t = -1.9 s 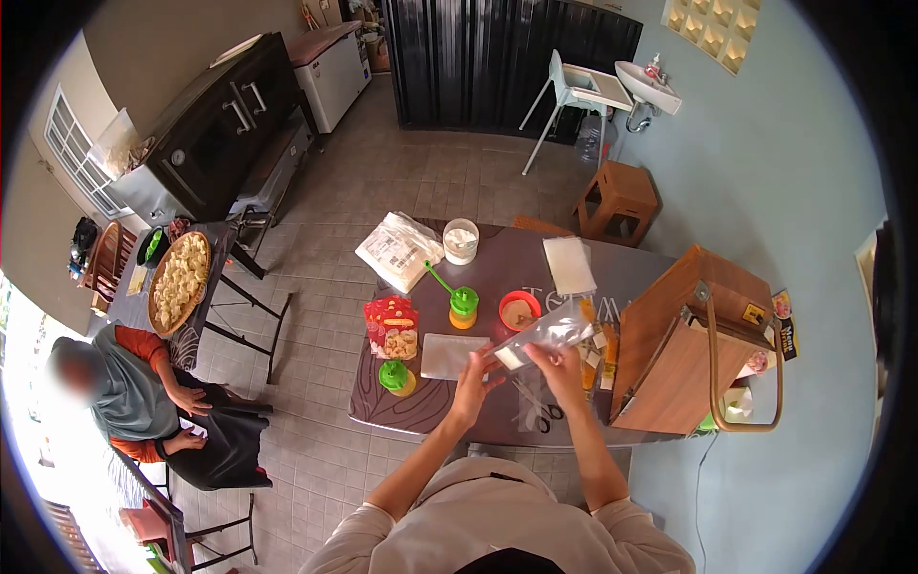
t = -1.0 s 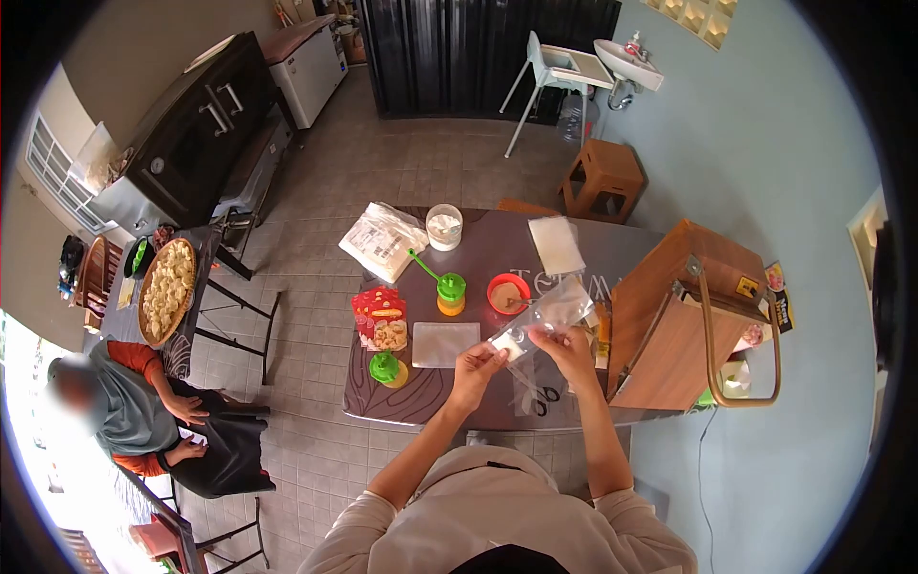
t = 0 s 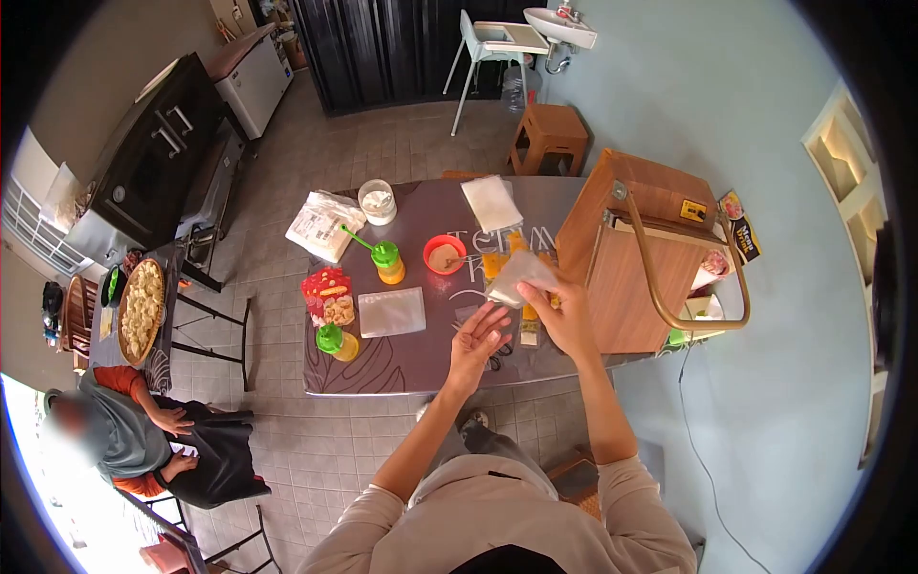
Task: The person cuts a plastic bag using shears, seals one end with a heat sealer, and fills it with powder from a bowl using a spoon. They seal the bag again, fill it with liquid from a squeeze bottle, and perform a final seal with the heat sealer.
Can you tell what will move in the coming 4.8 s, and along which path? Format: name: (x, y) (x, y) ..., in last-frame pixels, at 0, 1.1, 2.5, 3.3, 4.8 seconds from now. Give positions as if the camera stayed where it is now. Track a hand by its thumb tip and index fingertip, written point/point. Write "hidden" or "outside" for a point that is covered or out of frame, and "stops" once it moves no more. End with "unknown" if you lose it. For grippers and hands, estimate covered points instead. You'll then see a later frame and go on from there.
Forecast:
clear plastic bag with white powder: (521, 278) (642, 297) (631, 246) (639, 208) (644, 202)
gold lever handle of the wooden heat sealer: (707, 326) (707, 326) (738, 153) (735, 263) (725, 296)
left hand: (495, 325)/(498, 313) (616, 338)/(619, 328) (629, 270)/(631, 269) (633, 250)/(636, 250) (636, 246)/(641, 245)
right hand: (524, 287)/(526, 280) (661, 311)/(659, 305) (747, 155)/(761, 167) (742, 242)/(760, 262) (722, 290)/(740, 293)

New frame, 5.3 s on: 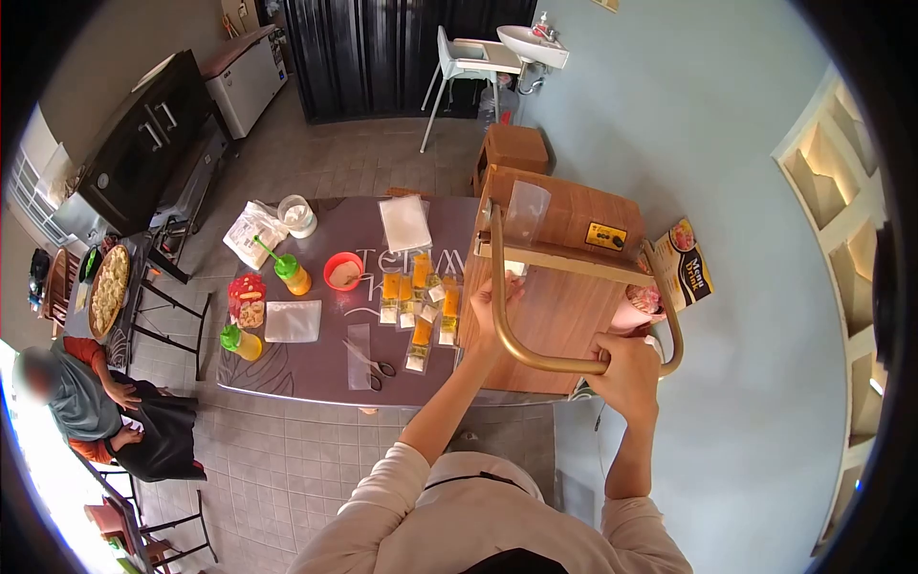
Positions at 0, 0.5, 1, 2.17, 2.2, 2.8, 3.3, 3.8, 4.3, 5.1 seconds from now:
gold lever handle of the wooden heat sealer: (585, 367) (579, 375) (607, 325) (587, 360) (588, 361) (577, 376) stops
right hand: (591, 362)/(603, 361) (582, 372)/(588, 369) (609, 311)/(641, 322) (592, 350)/(609, 353) (589, 352)/(607, 355) (570, 367)/(590, 370) (566, 370)/(582, 372) (572, 369)/(578, 373) (576, 366)/(580, 375) (579, 362)/(580, 377)

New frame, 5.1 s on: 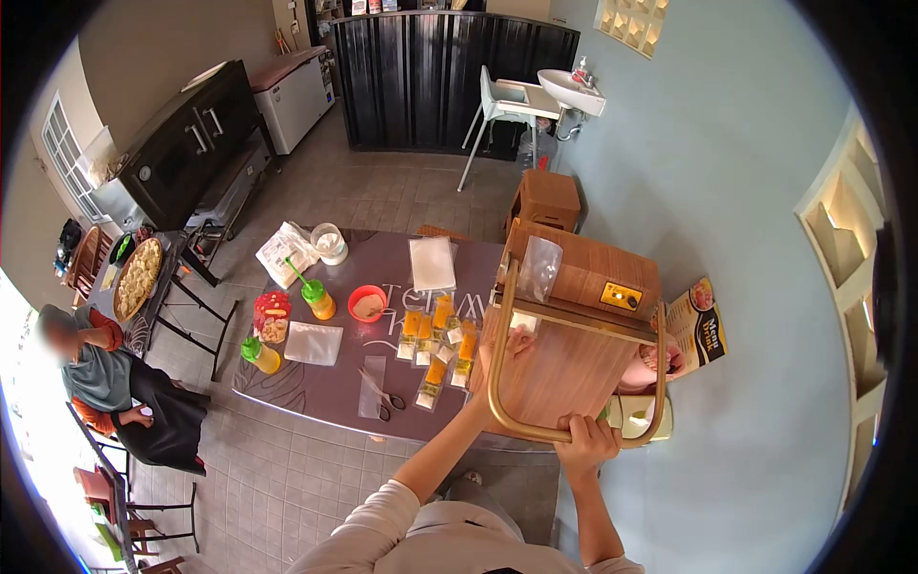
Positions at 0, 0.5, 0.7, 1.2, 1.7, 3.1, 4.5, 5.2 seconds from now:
clear plastic bag with white powder: (535, 283) (534, 281) (535, 282) (535, 281) (535, 281) (491, 364) (524, 308) (536, 276)
gold lever handle of the wooden heat sealer: (571, 438) (570, 436) (570, 436) (569, 436) (569, 437) (607, 319) (615, 313) (607, 336)
left hand: (520, 328)/(523, 334) (518, 329)/(523, 333) (518, 329)/(523, 334) (518, 328)/(520, 333) (519, 328)/(522, 336) (475, 386)/(484, 387) (512, 334)/(520, 338) (515, 328)/(523, 332)
right hand: (576, 419)/(576, 433) (580, 417)/(576, 436) (579, 417)/(575, 436) (578, 415)/(576, 437) (579, 417)/(577, 439) (648, 306)/(663, 335) (647, 304)/(661, 327) (642, 329)/(649, 343)

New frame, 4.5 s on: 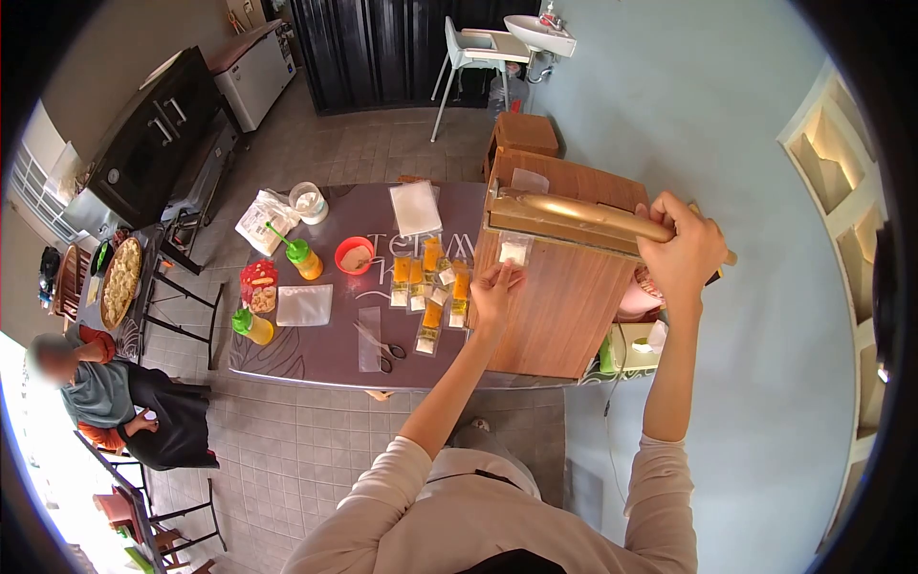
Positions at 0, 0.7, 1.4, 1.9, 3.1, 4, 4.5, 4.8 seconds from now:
clear plastic bag with white powder: (518, 234) (526, 201) (525, 200) (524, 203) (524, 208) stops
gold lever handle of the wooden heat sealer: (617, 218) (612, 242) (611, 254) (607, 278) (580, 353) stops
right hand: (648, 208)/(665, 228) (645, 233)/(655, 245) (636, 233)/(655, 255) (620, 260)/(646, 274) (582, 352)/(588, 348) (574, 345)/(580, 350) stops

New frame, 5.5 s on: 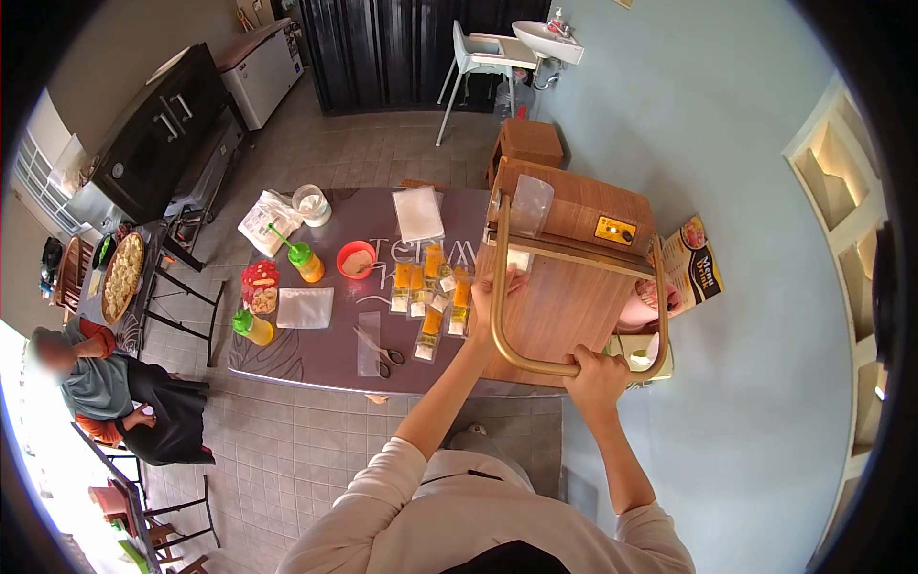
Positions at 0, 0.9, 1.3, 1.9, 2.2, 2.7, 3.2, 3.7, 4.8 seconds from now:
clear plastic bag with white powder: (526, 222) (526, 231) (500, 282) (401, 319) (366, 335) (315, 343) (303, 310) (284, 315) (204, 324)
gold lever handle of the wooden heat sealer: (574, 370) (623, 226) (613, 248) (577, 369) (585, 370) stops
left hand: (512, 266)/(518, 271) (518, 261)/(527, 266) (488, 309)/(496, 311) (385, 350)/(394, 349) (329, 359)/(342, 360) (282, 358)/(291, 361) (280, 332)/(283, 322) (276, 317)/(279, 314) (203, 330)/(203, 326)
right hand: (574, 357)/(580, 365) (654, 226)/(670, 236) (643, 242)/(661, 252) (566, 363)/(580, 364) (399, 404)/(402, 385) (320, 332)/(322, 331) (311, 297)/(316, 296) (286, 329)/(289, 320) (241, 325)/(241, 297)

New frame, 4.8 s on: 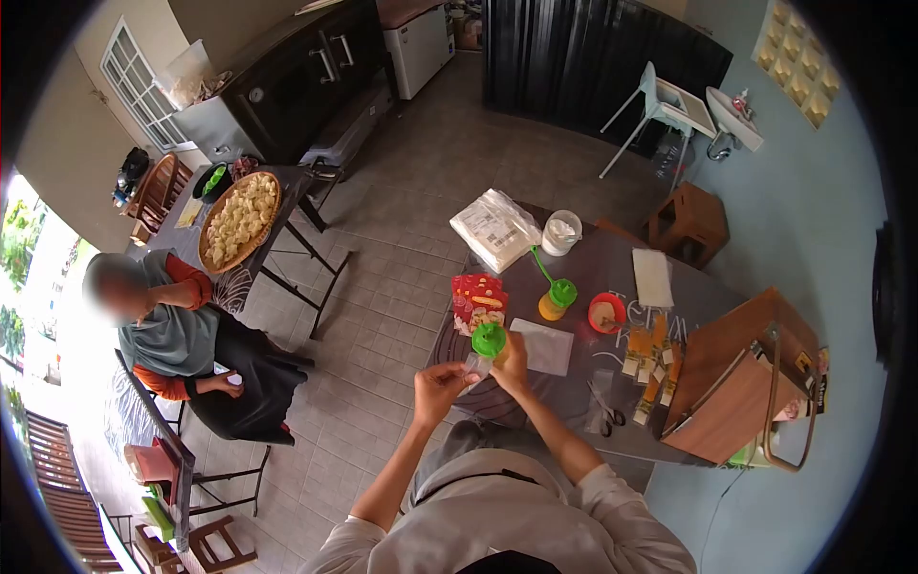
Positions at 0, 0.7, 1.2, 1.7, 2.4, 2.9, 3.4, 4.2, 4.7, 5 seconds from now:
clear plastic bag with white powder: (475, 367) (508, 368) (544, 367) (554, 361) (543, 360) (499, 337) (493, 315) (542, 302) (594, 305) (663, 353)
squeeze bottle of yellow oil with green cap: (493, 346) (565, 337) (604, 303) (616, 293) (613, 294) (571, 322) (487, 366) stops
left hand: (474, 376)/(468, 368) (512, 375)/(507, 363) (548, 350)/(555, 353) (558, 340)/(566, 347) (547, 343)/(557, 345) (499, 333)/(509, 330) (485, 307)/(492, 300) (523, 306)/(530, 296) (572, 335)/(580, 324) (637, 374)/(642, 365)
right hand: (483, 360)/(498, 330) (578, 343)/(576, 311) (619, 297)/(603, 282) (624, 289)/(612, 274) (626, 292)/(611, 276) (556, 334)/(573, 305) (473, 381)/(493, 350) (532, 316)/(537, 308) (599, 319)/(602, 315) (671, 379)/(681, 356)

